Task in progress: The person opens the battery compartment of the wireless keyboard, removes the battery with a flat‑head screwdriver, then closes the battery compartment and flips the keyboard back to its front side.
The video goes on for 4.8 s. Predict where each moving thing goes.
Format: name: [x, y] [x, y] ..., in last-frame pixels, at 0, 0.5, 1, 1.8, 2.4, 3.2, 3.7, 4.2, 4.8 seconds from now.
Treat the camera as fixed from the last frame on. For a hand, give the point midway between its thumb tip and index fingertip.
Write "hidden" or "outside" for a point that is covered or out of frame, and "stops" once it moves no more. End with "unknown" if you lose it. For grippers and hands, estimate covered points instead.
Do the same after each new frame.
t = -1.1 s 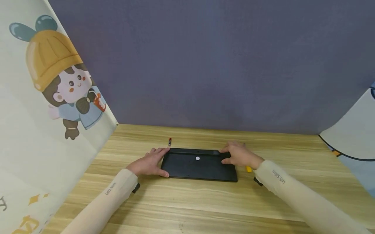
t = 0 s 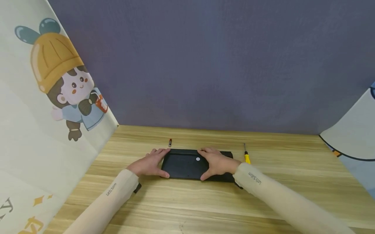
black wireless keyboard: [199, 166] [198, 166] [197, 163] [190, 148] [185, 146] [191, 145] [195, 144] [198, 145] [206, 146]
left hand: [171, 163] [171, 163] [171, 152] [167, 122] [175, 119] [187, 129] [193, 134] [198, 141] [205, 151]
right hand: [200, 165] [194, 166] [196, 163] [195, 151] [189, 151] [196, 142] [202, 131] [208, 126] [216, 125]

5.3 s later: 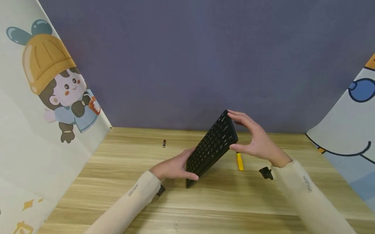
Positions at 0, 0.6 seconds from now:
left hand: [199, 162] [185, 165]
right hand: [231, 131] [234, 147]

